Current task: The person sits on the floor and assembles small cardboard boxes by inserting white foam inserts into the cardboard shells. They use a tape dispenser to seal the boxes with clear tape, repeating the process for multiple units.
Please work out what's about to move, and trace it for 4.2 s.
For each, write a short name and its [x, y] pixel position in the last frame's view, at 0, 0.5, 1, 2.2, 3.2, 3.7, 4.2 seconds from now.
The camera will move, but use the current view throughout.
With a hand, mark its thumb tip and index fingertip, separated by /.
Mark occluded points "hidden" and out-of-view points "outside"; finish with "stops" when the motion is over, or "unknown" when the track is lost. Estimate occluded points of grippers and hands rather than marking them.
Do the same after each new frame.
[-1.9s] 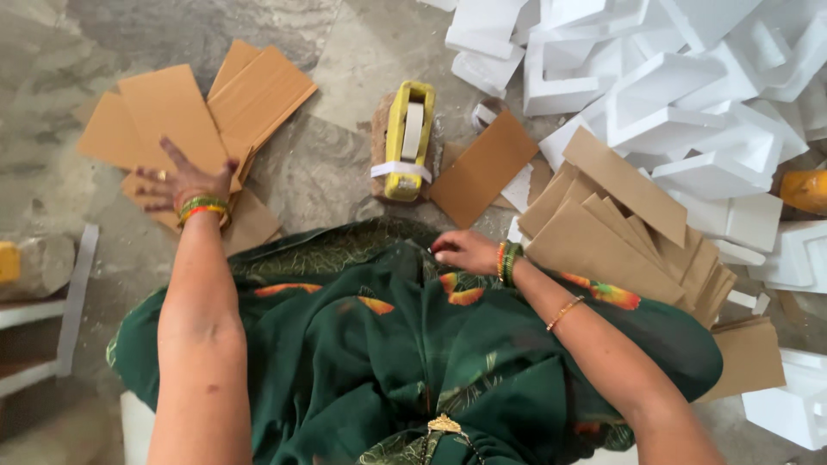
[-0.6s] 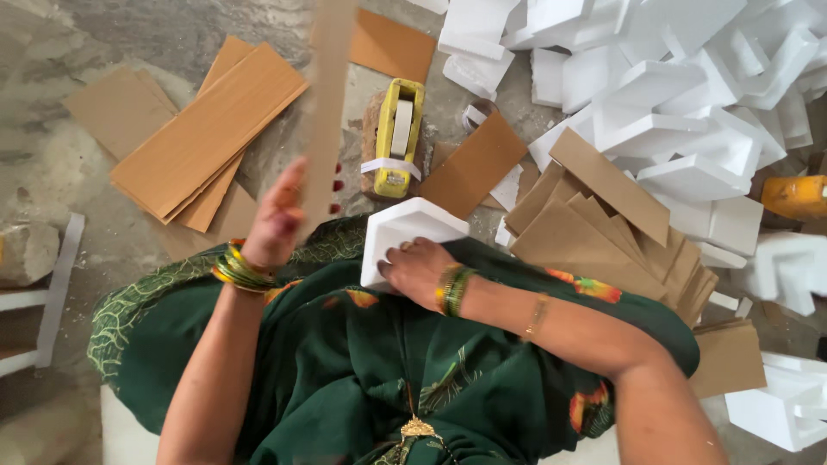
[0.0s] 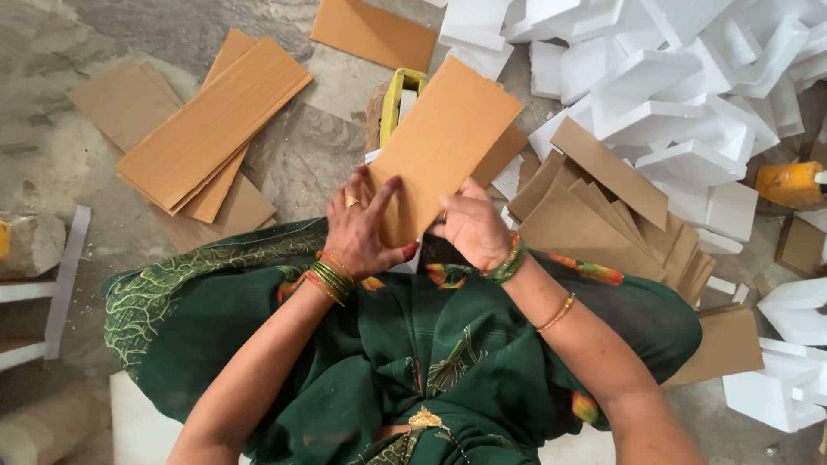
white U-shaped foam insert: [403, 256] [354, 198] [358, 200] [389, 227] [384, 185] [386, 181] [414, 199]
orange cardboard liner strip: [437, 152] [395, 218] [398, 214] [386, 214] [399, 185] [401, 177] [435, 179]
left hand: [413, 249]/[395, 176] [358, 223]/[358, 219] [377, 215]/[380, 216] [376, 221]/[360, 200] [349, 184]/[347, 167] [354, 207]/[344, 173] [417, 249]/[356, 201]
right hand: [450, 200]/[433, 175] [409, 218]/[403, 203] [406, 213]/[409, 209] [398, 221]/[414, 217] [455, 162]/[422, 167] [394, 210]/[412, 188] [427, 198]/[439, 183]

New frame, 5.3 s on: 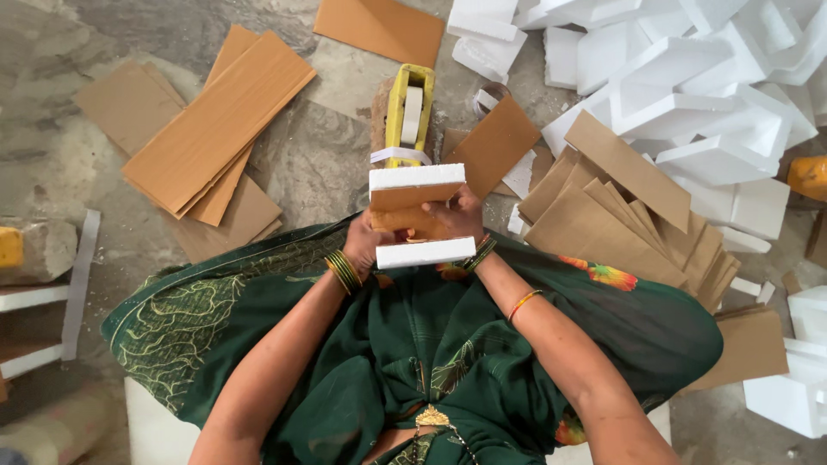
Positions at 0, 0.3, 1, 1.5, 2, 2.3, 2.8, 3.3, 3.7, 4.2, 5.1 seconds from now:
white U-shaped foam insert: [420, 217] [420, 223] [441, 209] [438, 207] [460, 192] [445, 180] [454, 176] [441, 194] [423, 210] [422, 235] [419, 215]
orange cardboard liner strip: [413, 212] [413, 215] [428, 209] [426, 207] [444, 193] [416, 206] [430, 196] [418, 205] [413, 209] [404, 262] [415, 210]
long orange-and-brown cardboard strip: [220, 121] [220, 121] [223, 108] [224, 100] [271, 115] [400, 150] [444, 144] [437, 138] [424, 152] [438, 152] [414, 256]
left hand: [395, 237]/[397, 207] [397, 229]/[395, 206] [193, 148]/[173, 165] [166, 126]/[173, 129] [219, 145]/[217, 143] [340, 194]/[337, 188] [343, 189]/[375, 186] [382, 233]/[350, 163] [381, 243]/[385, 204] [378, 241]/[383, 203] [404, 267]/[397, 241]
right hand: [425, 205]/[434, 185] [416, 229]/[413, 203] [440, 204]/[454, 158] [440, 205]/[445, 169] [466, 189]/[464, 161] [458, 184]/[457, 159] [459, 182]/[453, 162] [441, 193]/[441, 177] [428, 206]/[431, 183] [488, 205]/[500, 132] [428, 214]/[432, 201]

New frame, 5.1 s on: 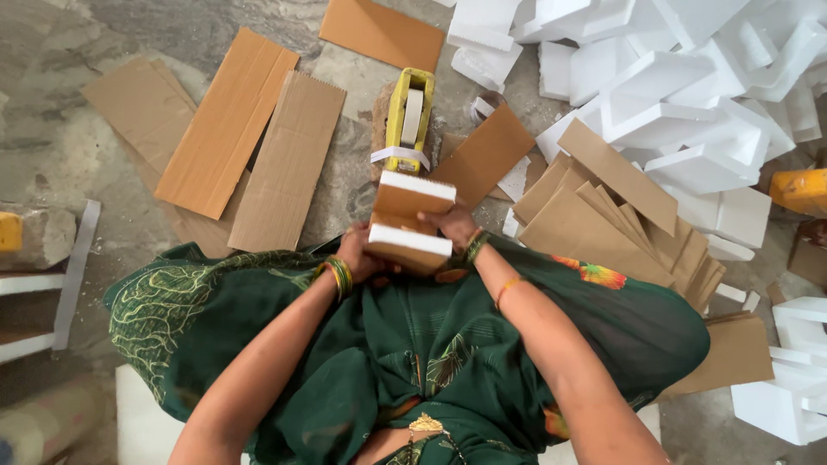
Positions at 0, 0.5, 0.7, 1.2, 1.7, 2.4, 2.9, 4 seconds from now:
white U-shaped foam insert: [412, 217] [396, 227] [394, 232] [402, 240] [402, 240] [390, 247] stops
orange cardboard liner strip: [408, 212] [395, 219] [392, 223] [402, 229] [402, 231] [397, 237] stops
long orange-and-brown cardboard strip: [407, 256] [395, 280] [396, 285] [404, 293] [400, 292] [394, 297] stops
left hand: [397, 267]/[390, 241] [378, 185]/[365, 167] [381, 191]/[381, 193] [392, 198]/[387, 192] [391, 192]/[385, 194] [397, 226]/[403, 201] stops
right hand: [421, 217]/[425, 205] [408, 217]/[410, 195] [401, 218]/[404, 194] [419, 193]/[413, 186] [427, 189]/[415, 193] [444, 166]/[429, 171] [414, 202]/[416, 196] [406, 237]/[419, 232]

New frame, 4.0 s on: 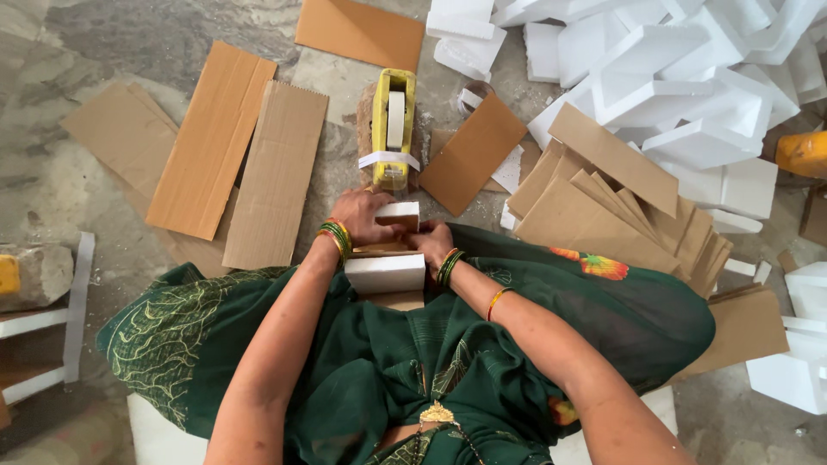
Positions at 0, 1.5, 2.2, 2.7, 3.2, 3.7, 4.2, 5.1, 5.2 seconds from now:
white U-shaped foam insert: [388, 249] [396, 249] [399, 249] [400, 249] [405, 250] [407, 253] [407, 253] [416, 227] [415, 254]
orange cardboard liner strip: [392, 238] [401, 239] [399, 235] [397, 233] [395, 234] [403, 238] [405, 238] [412, 223] [413, 257]
long orange-and-brown cardboard strip: [395, 298] [396, 301] [396, 303] [397, 301] [404, 303] [403, 305] [402, 304] [397, 268] [415, 279]
left hand: [394, 228]/[390, 204] [404, 233]/[391, 201] [371, 215]/[378, 196] [363, 217]/[373, 194] [382, 225]/[385, 201] [385, 233]/[382, 205] [390, 234]/[385, 210] [378, 224]/[376, 169] [389, 233]/[395, 189]
right hand: [402, 236]/[414, 230] [422, 218]/[414, 201] [432, 240]/[425, 203] [393, 187]/[391, 190] [382, 248]/[379, 232] [389, 190]/[395, 196] [393, 196]/[401, 194] [424, 227]/[462, 154] [418, 230]/[434, 152]

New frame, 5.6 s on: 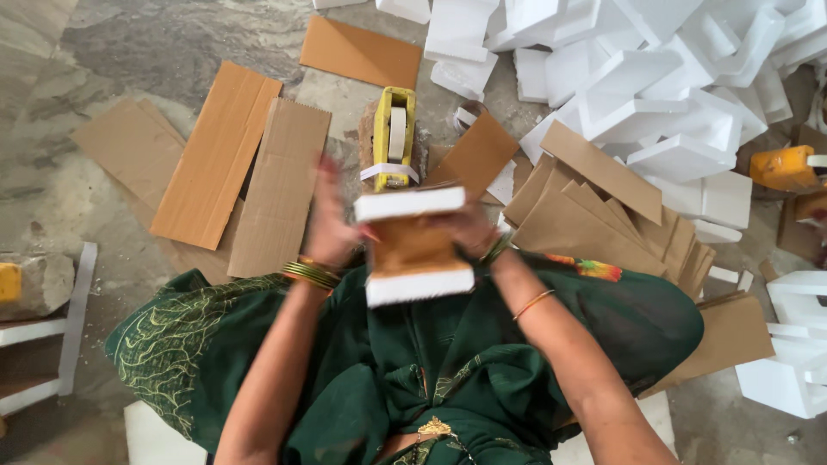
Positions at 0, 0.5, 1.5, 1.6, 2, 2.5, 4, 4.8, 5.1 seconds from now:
white U-shaped foam insert: [413, 245] [396, 254] [394, 253] [394, 252] [393, 255] [391, 253] [398, 259] [411, 259] [410, 258]
orange cardboard liner strip: [413, 244] [395, 244] [392, 250] [394, 249] [399, 246] [390, 245] [407, 254] [411, 248] [410, 246]
long orange-and-brown cardboard strip: [413, 265] [397, 296] [394, 288] [395, 289] [394, 290] [389, 288] [396, 294] [412, 293] [412, 292]
left hand: [391, 220]/[345, 158] [383, 247]/[387, 242] [392, 230]/[391, 209] [394, 229]/[393, 209] [389, 230]/[391, 214] [398, 238]/[390, 212] [406, 248]/[395, 221] [387, 240]/[381, 214] [380, 240]/[381, 213]
right hand: [424, 223]/[420, 201] [401, 250]/[400, 234] [394, 235]/[398, 214] [402, 229]/[407, 209] [396, 172]/[395, 171] [400, 248]/[405, 250] [425, 234]/[412, 214] [440, 198]/[437, 193] [400, 168]/[403, 170]

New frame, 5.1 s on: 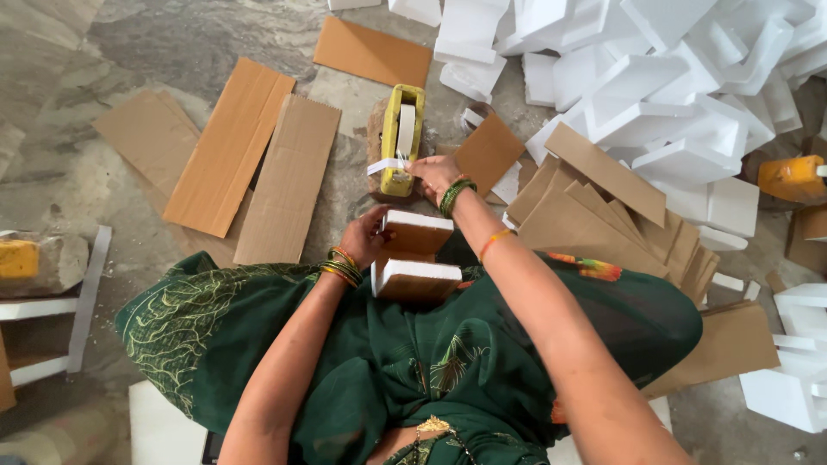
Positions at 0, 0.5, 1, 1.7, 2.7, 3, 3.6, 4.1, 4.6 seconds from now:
white U-shaped foam insert: [415, 253] [416, 257] [415, 257] [424, 265] [385, 241] [383, 233] [397, 227] [406, 233] [400, 261]
orange cardboard liner strip: [415, 242] [403, 248] [413, 250] [423, 256] [385, 246] [385, 248] [391, 233] [405, 239] [396, 268]
long orange-and-brown cardboard strip: [416, 287] [414, 293] [415, 293] [419, 299] [372, 268] [353, 222] [435, 222] [405, 265] [400, 289]
left hand: [386, 235]/[387, 208] [385, 243]/[398, 213] [395, 243]/[393, 223] [401, 250]/[388, 209] [368, 257]/[351, 238] [371, 249]/[345, 230] [383, 246]/[381, 250] [387, 254]/[382, 247] [381, 279]/[375, 276]
right hand: [407, 165]/[410, 167] [398, 249]/[402, 253] [400, 201]/[406, 207] [421, 226]/[421, 225] [401, 162]/[404, 161] [393, 215]/[393, 215] [403, 274]/[406, 263] [457, 167]/[433, 178] [395, 204]/[397, 207]

